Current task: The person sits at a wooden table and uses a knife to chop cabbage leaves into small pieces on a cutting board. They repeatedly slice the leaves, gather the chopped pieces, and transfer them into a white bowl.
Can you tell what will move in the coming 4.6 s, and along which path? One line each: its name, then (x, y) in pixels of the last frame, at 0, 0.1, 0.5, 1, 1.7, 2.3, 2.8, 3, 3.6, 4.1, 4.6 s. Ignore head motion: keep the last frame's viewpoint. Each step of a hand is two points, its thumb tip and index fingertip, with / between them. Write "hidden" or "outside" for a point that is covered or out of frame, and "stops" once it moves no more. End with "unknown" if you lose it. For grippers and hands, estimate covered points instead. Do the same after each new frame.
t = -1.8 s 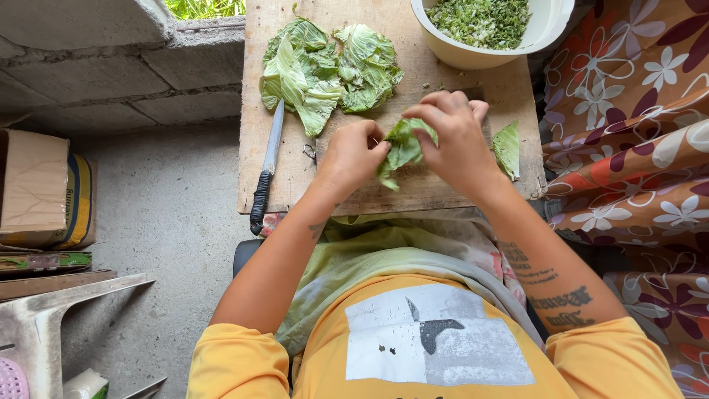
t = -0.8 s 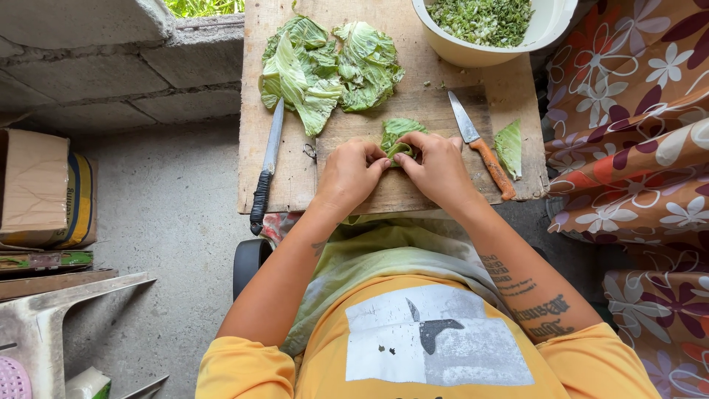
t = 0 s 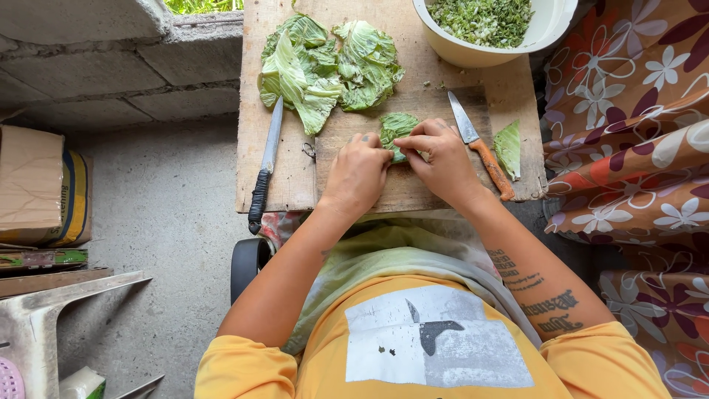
left hand: (388, 162)/(390, 157) (390, 162)/(389, 160) (385, 159)/(387, 157) (387, 149)/(387, 143) (387, 158)/(385, 154) (384, 141)/(381, 138) (387, 153)/(387, 143) (387, 148)/(385, 142) (387, 153)/(382, 147) (389, 160)/(387, 157) (388, 149)/(390, 139)
right hand: (405, 151)/(397, 141) (405, 154)/(396, 142) (405, 164)/(400, 150) (408, 152)/(404, 151) (404, 157)/(401, 151) (404, 144)/(399, 141) (406, 147)/(400, 143) (403, 150)/(401, 141) (404, 157)/(403, 155) (404, 155)/(404, 149) (407, 144)/(404, 143)

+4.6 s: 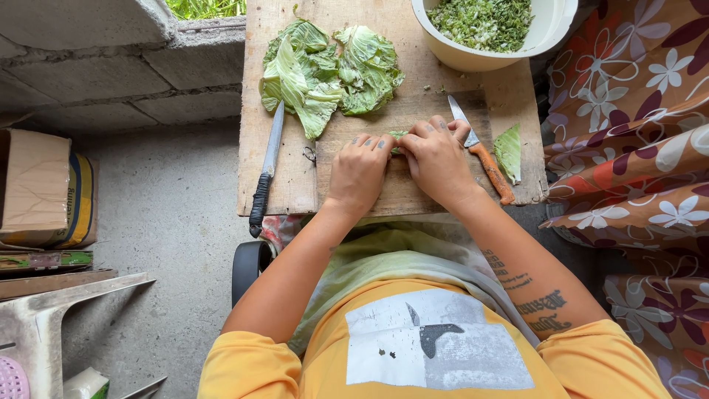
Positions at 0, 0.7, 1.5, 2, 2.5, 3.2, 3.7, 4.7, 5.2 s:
green cabbage leaf: (397, 142) (405, 141) (415, 140) (411, 144) stops
orange-handled knife: (476, 146) (476, 146) (461, 161) (432, 166) (419, 145) (426, 163) (428, 159) (425, 156) (419, 158)
left hand: (386, 154)/(388, 144) (388, 147)/(397, 137) (394, 149)/(411, 134) (396, 156)/(411, 140) (395, 157)/(409, 139) stops
right hand: (405, 149)/(402, 147) (410, 142)/(405, 138) (473, 186)/(479, 169) (444, 196)/(436, 164) (429, 171)/(422, 145) (434, 190)/(428, 161) (437, 186)/(431, 156) (434, 184)/(428, 153) (428, 187)/(421, 157)

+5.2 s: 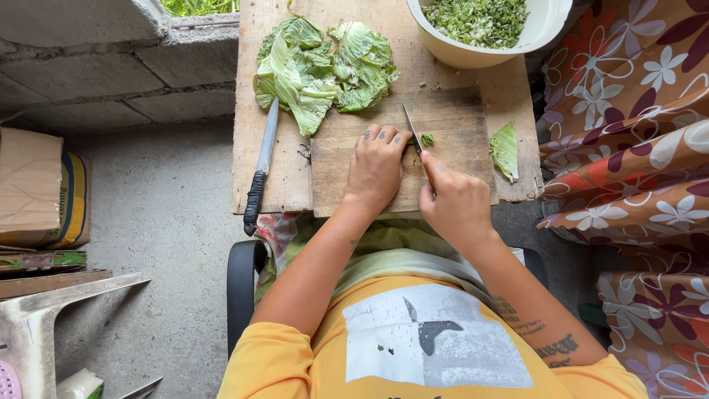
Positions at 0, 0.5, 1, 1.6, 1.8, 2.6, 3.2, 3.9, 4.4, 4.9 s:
orange-handled knife: (422, 153) (424, 158) (418, 150) (420, 158) (416, 150) (416, 150) (419, 162) (436, 182) (422, 165) (412, 145)
right hand: (430, 182)/(423, 152) (435, 186)/(428, 155) (426, 181)/(419, 150) (428, 186)/(420, 156) (425, 180)/(417, 149) (424, 180)/(417, 149) (429, 191)/(420, 161) (448, 209)/(440, 178) (434, 195)/(425, 164) (420, 175)/(412, 144)

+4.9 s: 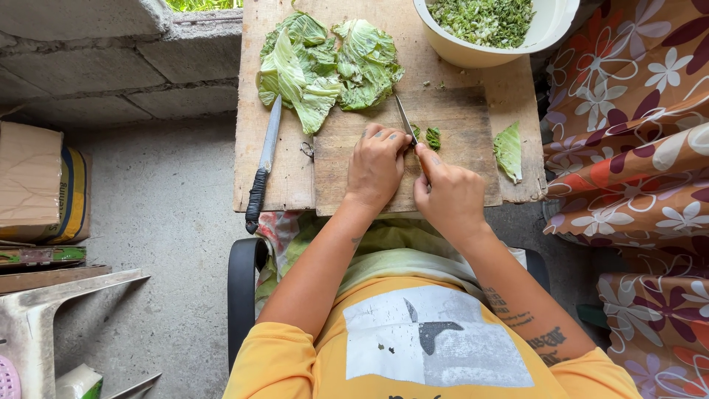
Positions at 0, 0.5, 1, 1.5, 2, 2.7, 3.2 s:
orange-handled knife: (417, 145) (426, 161) (418, 149) (428, 166) (420, 155) (426, 168) (417, 154)
right hand: (424, 175)/(417, 144) (437, 190)/(430, 161) (427, 177)/(421, 148) (439, 196)/(431, 165) (431, 184)/(422, 153) (437, 197)/(429, 166) (428, 182)/(421, 152)

